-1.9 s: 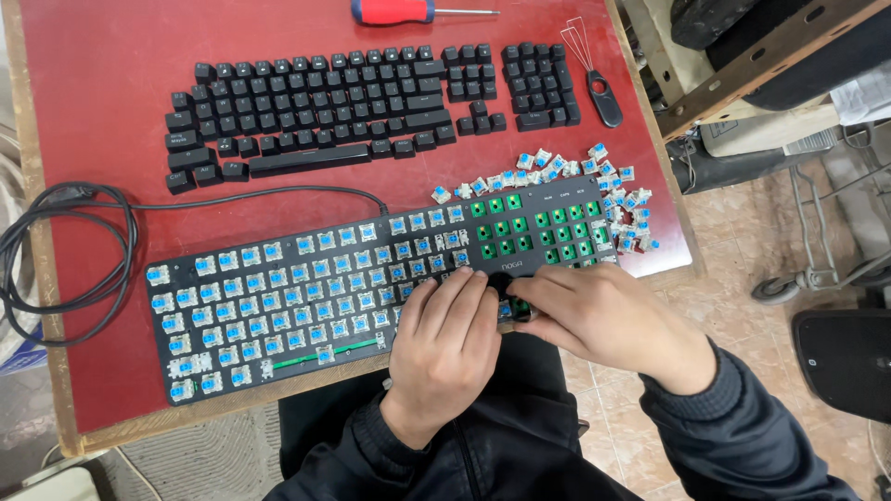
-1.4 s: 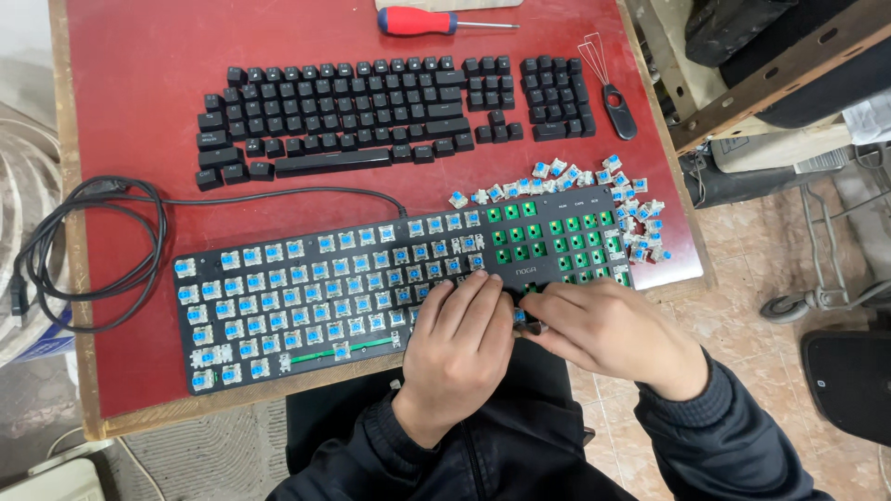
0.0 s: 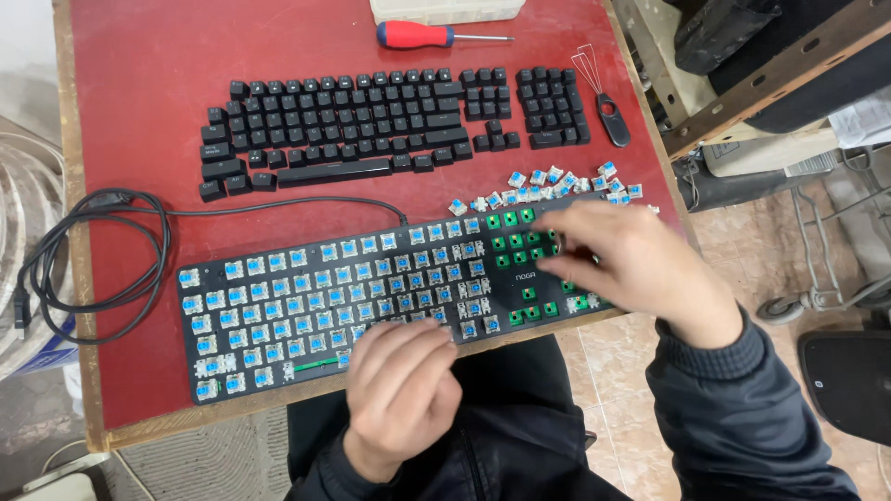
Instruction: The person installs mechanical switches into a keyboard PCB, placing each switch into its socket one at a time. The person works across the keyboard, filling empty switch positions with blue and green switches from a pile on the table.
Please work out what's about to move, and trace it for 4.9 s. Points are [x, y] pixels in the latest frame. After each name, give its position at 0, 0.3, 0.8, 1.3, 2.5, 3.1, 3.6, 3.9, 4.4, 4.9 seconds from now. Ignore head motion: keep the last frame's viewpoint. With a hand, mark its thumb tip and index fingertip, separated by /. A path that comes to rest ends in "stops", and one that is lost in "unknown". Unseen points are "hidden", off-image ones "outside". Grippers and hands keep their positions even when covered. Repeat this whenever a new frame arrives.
small metal switch puller: hidden hidden [514, 314] [508, 336] [508, 328] [520, 324] [528, 178] [535, 183] [513, 245] [491, 309]
blue keyboard switch: [491, 324] [491, 324] [491, 324] [495, 324] [494, 323] [498, 328] [513, 187] [526, 194] hidden hidden
left hand: [441, 357]/[455, 349] [390, 316]/[403, 305] [400, 312]/[408, 302] stops
right hand: [541, 270]/[535, 231] [507, 342]/[502, 307] [502, 335]/[502, 309] [504, 345]/[508, 320] [505, 342]/[499, 315] [521, 344]/[509, 314] [520, 193]/[529, 184] [528, 205]/[521, 174] [482, 329]/[489, 304] [484, 323]/[481, 298]

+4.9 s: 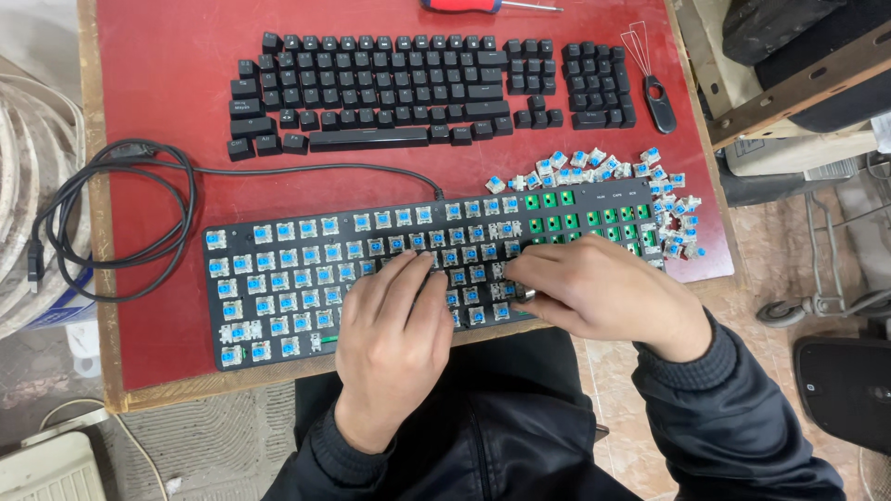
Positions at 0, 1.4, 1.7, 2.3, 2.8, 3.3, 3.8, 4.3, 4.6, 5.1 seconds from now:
small metal switch puller: [523, 292] [564, 261] [565, 160] [537, 247] [513, 319] [526, 328] [562, 149] [538, 229] [524, 277] [526, 267]
blue keyboard switch: [510, 289] [547, 256] [550, 165] hidden hidden hidden hidden hidden hidden hidden
blue keyboard switch: [501, 312] [501, 312] [501, 312] [501, 312] [502, 314] [509, 320] [546, 157] hidden hidden hidden
right hand: [515, 306]/[513, 280] [553, 269]/[564, 247] [558, 176]/[568, 155] [518, 331]/[524, 294] [503, 333]/[522, 311] [519, 338]/[520, 308] [553, 162]/[565, 149] [548, 252]/[548, 218] [522, 285]/[531, 264] [521, 281]/[523, 263]

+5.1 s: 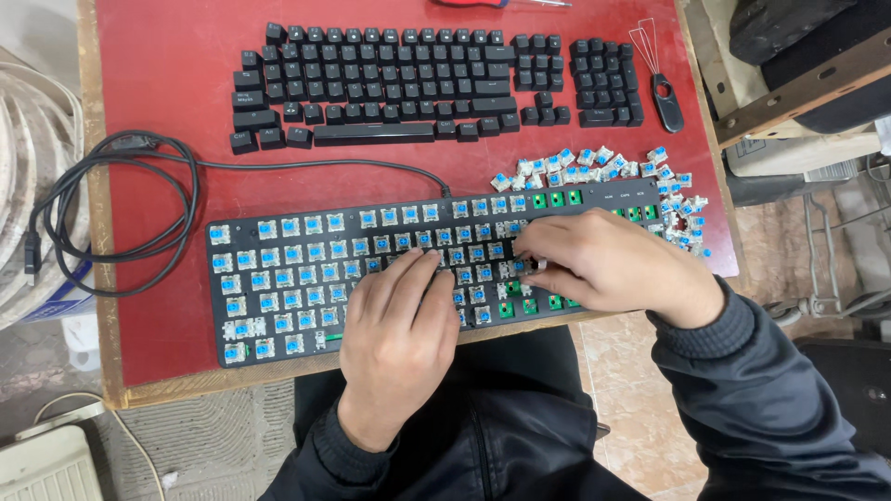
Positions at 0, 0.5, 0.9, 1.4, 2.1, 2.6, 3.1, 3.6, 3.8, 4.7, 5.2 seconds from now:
small metal switch puller: [530, 264] [575, 202] [525, 159] [526, 185] [527, 221] [577, 168] [544, 163] hidden hidden [532, 156] [531, 201]
blue keyboard switch: [518, 266] [552, 204] [510, 168] hidden hidden hidden hidden hidden hidden hidden hidden
blue keyboard switch: [511, 228] [511, 228] [511, 228] [511, 228] [517, 228] [563, 173] [536, 169] hidden hidden hidden hidden
blue keyboard switch: [519, 247] [519, 247] [519, 247] [519, 247] [519, 247] [519, 247] [519, 247] [520, 249] [522, 248] [537, 169] hidden
right hand: [526, 278]/[528, 260] [562, 220]/[566, 197] [520, 176]/[542, 160] [544, 224]/[548, 197] [520, 241]/[533, 223] [562, 187]/[571, 171] [538, 185]/[545, 164] [533, 262]/[546, 252] [526, 264]/[550, 246] [540, 185]/[553, 158] [527, 216]/[548, 195]

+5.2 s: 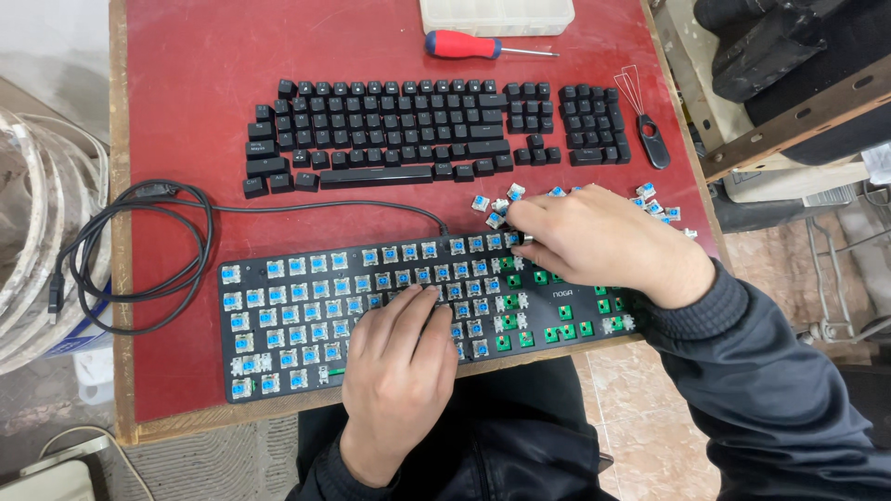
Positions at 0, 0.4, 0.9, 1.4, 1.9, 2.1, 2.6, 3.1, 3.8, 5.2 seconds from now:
small metal switch puller: [523, 237] [526, 203] [506, 234] [509, 222] [494, 218] [493, 220] [491, 225] [484, 216] [475, 203] hidden
blue keyboard switch: [511, 239] [512, 214] hidden hidden hidden hidden hidden hidden hidden hidden
blue keyboard switch: [494, 242] [494, 242] [494, 240] [494, 238] [489, 219] hidden hidden hidden hidden hidden
blue keyboard switch: [458, 246] [458, 246] [458, 246] [458, 246] [458, 246] [458, 246] [458, 246] [458, 246] [461, 215] hidden
right hand: [519, 250]/[539, 231] [515, 224]/[522, 206] [505, 251]/[514, 229] [497, 244]/[503, 231] [489, 240]/[509, 219] [486, 258]/[491, 231] [482, 246]/[491, 239] [480, 249]/[487, 225] [467, 221]/[481, 208] [489, 283]/[516, 257]

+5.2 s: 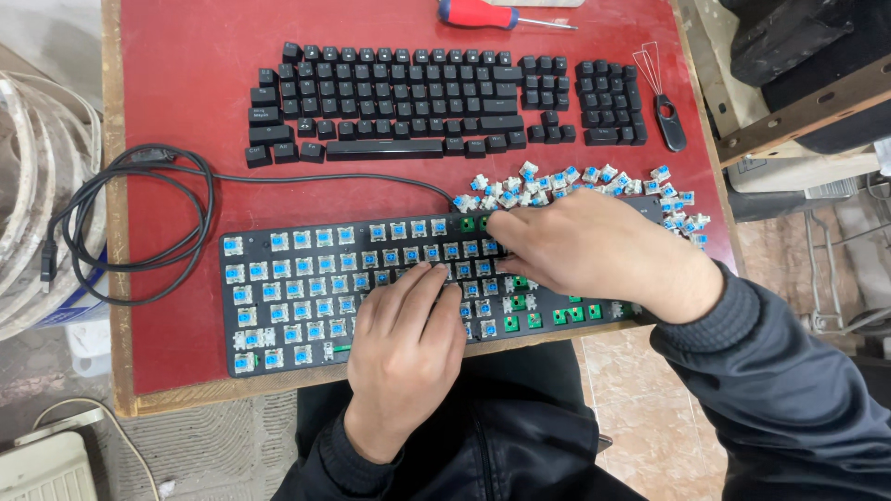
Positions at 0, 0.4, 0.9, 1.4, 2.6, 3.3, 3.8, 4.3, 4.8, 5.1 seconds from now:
small metal switch puller: hidden hidden hidden [509, 237] [580, 173] [541, 207] [516, 230] [554, 200] hidden hidden
blue keyboard switch: [490, 246] [490, 247] [489, 247] [502, 237] [570, 176] hidden hidden hidden hidden hidden
blue keyboard switch: [483, 267] [483, 267] [483, 267] [483, 267] [483, 267] [483, 267] [499, 243] hidden hidden hidden
right hand: [498, 266]/[527, 240] [497, 270]/[522, 248] [499, 262]/[519, 239] [509, 251]/[524, 237] [568, 183]/[546, 131] [500, 276]/[500, 258] [518, 245]/[508, 224] [553, 220]/[545, 188] [521, 285]/[513, 255] [516, 276]/[528, 260]

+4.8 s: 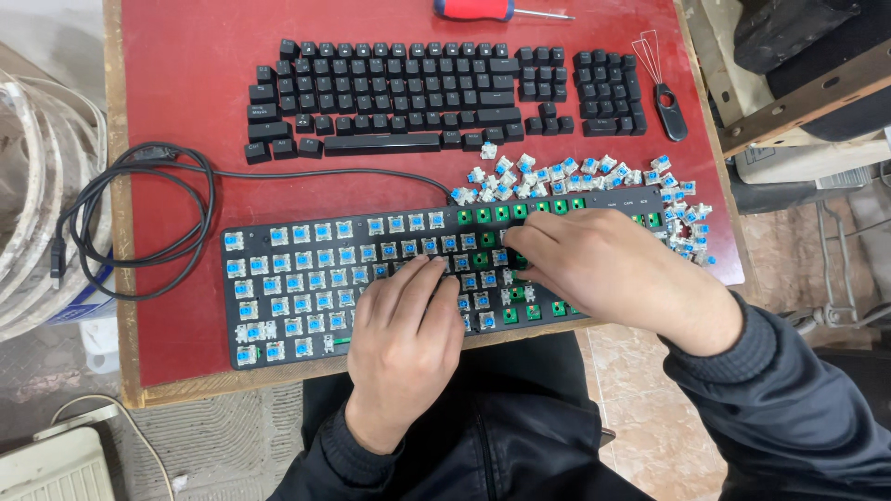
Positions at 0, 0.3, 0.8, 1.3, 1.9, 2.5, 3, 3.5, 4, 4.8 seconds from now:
small metal switch puller: hidden hidden hidden [547, 175] [514, 169] [485, 164] [497, 219] [508, 272] [547, 253] hidden
blue keyboard switch: [500, 256] [501, 257] [512, 255] [537, 184] hidden hidden hidden hidden hidden hidden
blue keyboard switch: [468, 241] [468, 241] [468, 241] [468, 241] [468, 243] [471, 173] hidden hidden hidden hidden
blue keyboard switch: [487, 278] [487, 278] [487, 278] [487, 278] [487, 278] [487, 278] [487, 278] [493, 278] [528, 253] hidden
right hand: [522, 276]/[513, 246] [517, 267]/[528, 252] [531, 272]/[528, 251] [552, 190]/[541, 157] [481, 251]/[488, 237] [482, 178]/[480, 166] [510, 282]/[500, 256] [505, 286]/[501, 268] [543, 271]/[537, 240] [520, 300]/[511, 271]

